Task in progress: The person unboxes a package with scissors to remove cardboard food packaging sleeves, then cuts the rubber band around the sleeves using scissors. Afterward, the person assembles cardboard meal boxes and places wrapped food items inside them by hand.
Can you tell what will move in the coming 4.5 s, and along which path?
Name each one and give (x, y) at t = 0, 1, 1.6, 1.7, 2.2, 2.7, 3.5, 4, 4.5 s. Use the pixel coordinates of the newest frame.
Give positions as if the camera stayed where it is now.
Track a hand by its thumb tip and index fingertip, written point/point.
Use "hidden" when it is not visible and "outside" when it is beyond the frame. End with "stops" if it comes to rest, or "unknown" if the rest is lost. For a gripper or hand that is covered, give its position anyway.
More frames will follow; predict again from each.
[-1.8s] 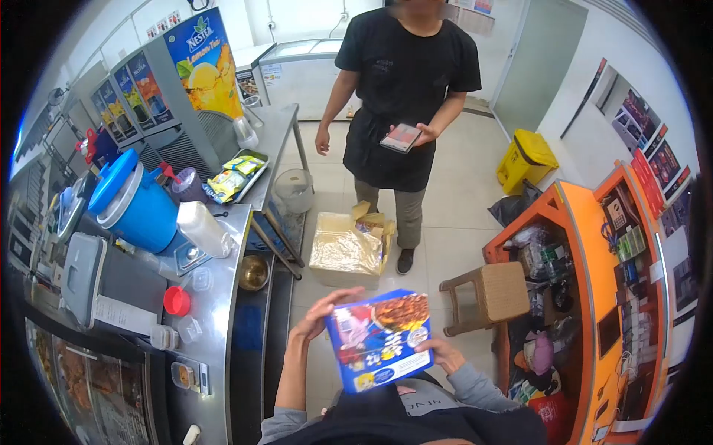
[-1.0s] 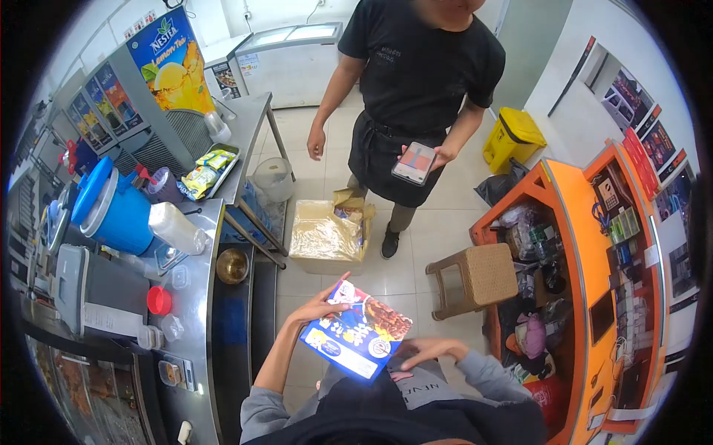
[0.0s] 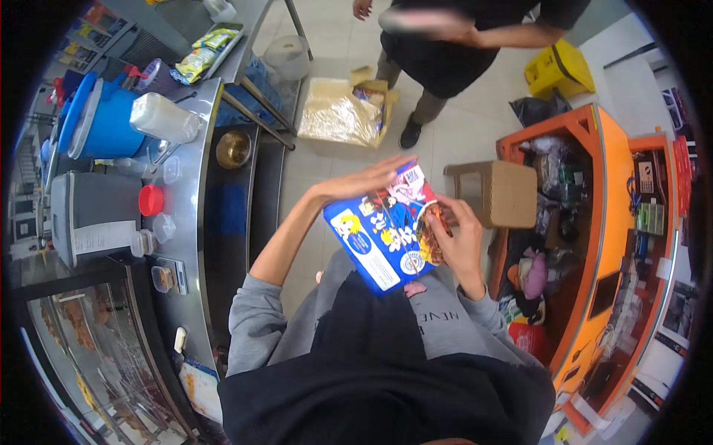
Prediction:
stack of flat blue meal boxes: (387, 227) (394, 231) (396, 234) (397, 235) (396, 227) (388, 233) (394, 238) (397, 255) (409, 256)
right hand: (432, 218)/(438, 199) (432, 218)/(445, 215) (435, 221)/(448, 219) (436, 223)/(449, 220) (440, 212)/(452, 213) (435, 254)/(454, 250) (429, 276)/(451, 264) (435, 292)/(449, 267) (428, 293)/(439, 273)

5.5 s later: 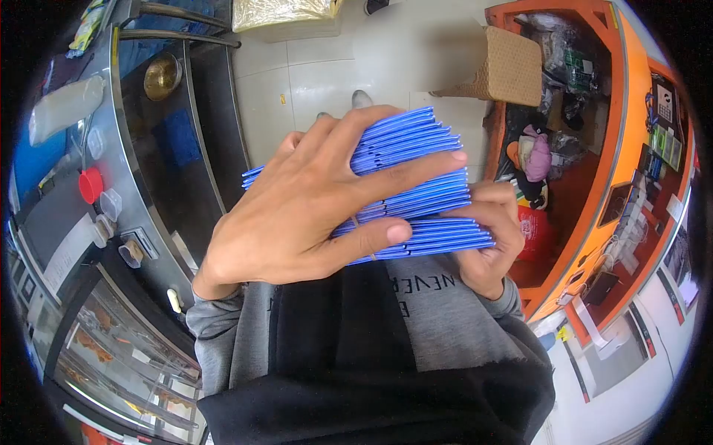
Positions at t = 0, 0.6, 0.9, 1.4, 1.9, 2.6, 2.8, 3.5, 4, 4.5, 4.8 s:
stack of flat blue meal boxes: (384, 187) (381, 191) (380, 188) (387, 165) (326, 147) (332, 123) (328, 123) (318, 185) (344, 174) (442, 237) (492, 264)
small batch of flat blue meal boxes: hidden hidden hidden hidden (441, 146) (517, 103) (529, 95) (478, 122) (451, 193) (257, 284) (155, 187)
left hand: (397, 235)/(432, 161) (386, 226)/(421, 156) (385, 218)/(420, 150) (393, 187)/(423, 130) (361, 87)/(389, 60) (310, 83)/(319, 43) (303, 119)/(301, 55) (295, 177)/(294, 147) (308, 157)/(321, 151) (296, 280)/(381, 260) (366, 360)/(464, 304)
right hand: (438, 230)/(444, 206) (438, 238)/(468, 223) (439, 236)/(467, 221) (438, 210)/(459, 185) (523, 114)/(518, 105) (586, 141)/(578, 122) (590, 134)/(584, 117) (519, 153)/(512, 133) (479, 254)/(483, 237) (190, 342)/(210, 343) (99, 202)/(114, 207)

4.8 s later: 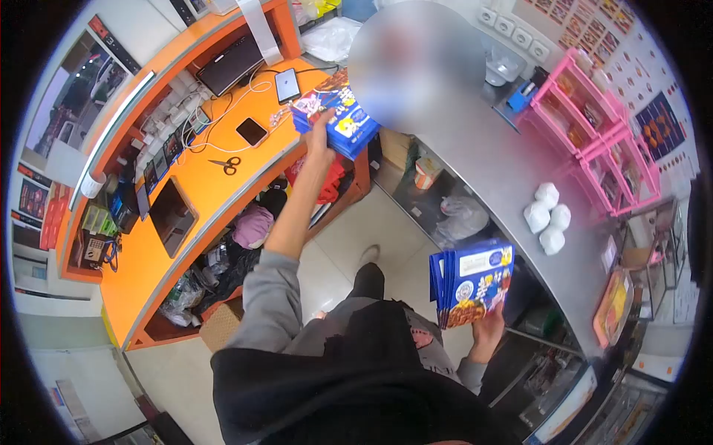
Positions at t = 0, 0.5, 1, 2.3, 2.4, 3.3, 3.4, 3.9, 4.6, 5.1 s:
stack of flat blue meal boxes: (336, 115) (343, 120) (334, 78) stops
small batch of flat blue meal boxes: (472, 284) (482, 319) (496, 180) (505, 171) (505, 171) (505, 171) (505, 171) hidden hidden hidden
blue meal box with white interior: hidden hidden (545, 173) (610, 175) (610, 175) (605, 292) (595, 333) outside hidden hidden
left hand: (335, 110)/(331, 110) (402, 140)/(384, 124) (493, 139)/(486, 140) (573, 149)/(575, 145) (572, 150)/(573, 147) (578, 274)/(612, 264) (572, 306)/(602, 300) outside unknown
right hand: (502, 300)/(496, 286) (531, 325)/(527, 309) (579, 178)/(575, 172) (590, 178)/(593, 155) (594, 179)/(601, 151) (582, 268)/(589, 275) (577, 309)/(584, 317) outside outside outside

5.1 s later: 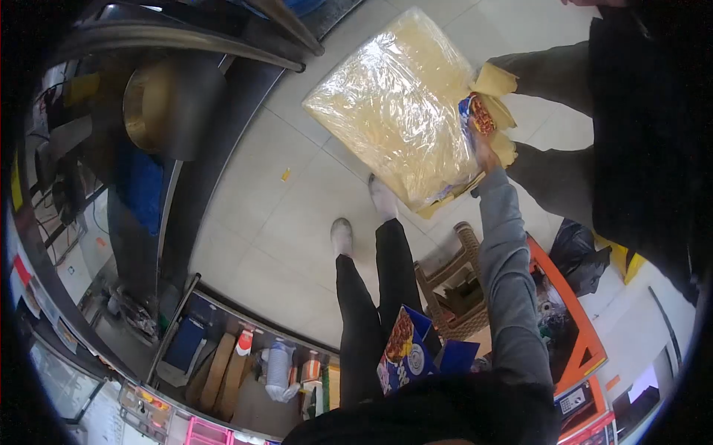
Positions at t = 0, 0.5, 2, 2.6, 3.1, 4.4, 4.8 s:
rubber-banded bundle of flat blue meal boxes: (477, 118) (481, 115) (517, 253) outside outside outside outside
right hand: (467, 123)/(455, 124) (459, 143)/(453, 131) (517, 279)/(539, 260) outside/(413, 437) outside outside outside

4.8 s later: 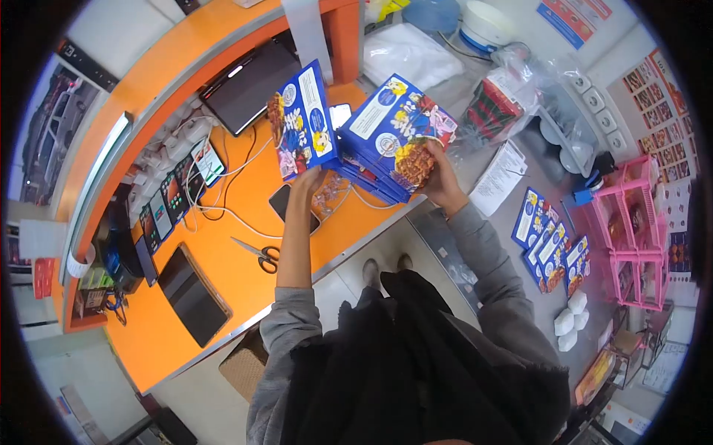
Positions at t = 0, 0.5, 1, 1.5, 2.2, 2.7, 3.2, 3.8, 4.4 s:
blue meal box with white interior: (303, 122) (346, 110) (357, 129) (369, 163) (504, 226) (571, 391) outside outside (568, 442)
rubber-banded bundle of flat blue meal boxes: (399, 131) (451, 113) (429, 102) (429, 114) stops
left hand: (327, 141)/(332, 135) (370, 139)/(373, 126) (393, 143)/(399, 140) (363, 189)/(336, 172) (436, 222)/(433, 214) (558, 358)/(557, 345) outside (567, 427)/(569, 424) (587, 425)/(589, 420)
right hand: (428, 145)/(413, 144) (484, 117)/(470, 116) (454, 91)/(447, 94) (457, 134)/(465, 112) (558, 261)/(570, 240) (565, 431)/(577, 426) outside outside outside

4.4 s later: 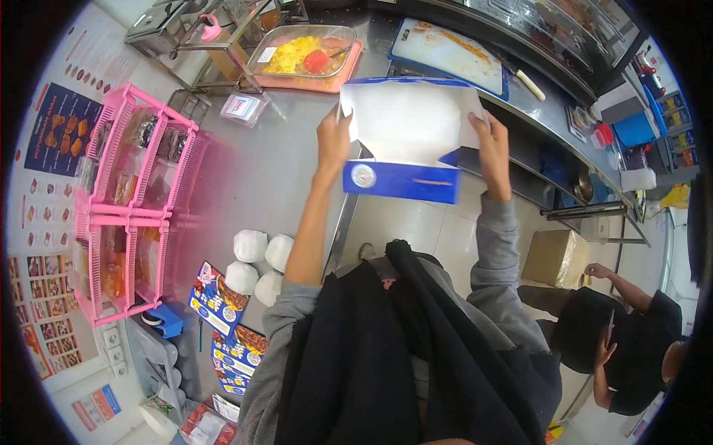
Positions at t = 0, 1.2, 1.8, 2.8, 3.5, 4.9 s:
blue meal box with white interior: (408, 136) (275, 180) (247, 165) (266, 164) (261, 163) (239, 165)
white paper-wrapped food portion: (282, 253) (282, 253) (282, 253) (292, 203) hidden (244, 187)
left hand: (353, 114)/(344, 103) (252, 218)/(255, 216) (228, 201)/(230, 199) (252, 204)/(242, 196) (250, 203)/(239, 198) (246, 198)/(216, 198)
right hand: (471, 117)/(466, 111) (295, 173)/(316, 160) (281, 144)/(288, 137) (266, 218)/(265, 193) (256, 199)/(253, 177) (260, 141)/(260, 116)

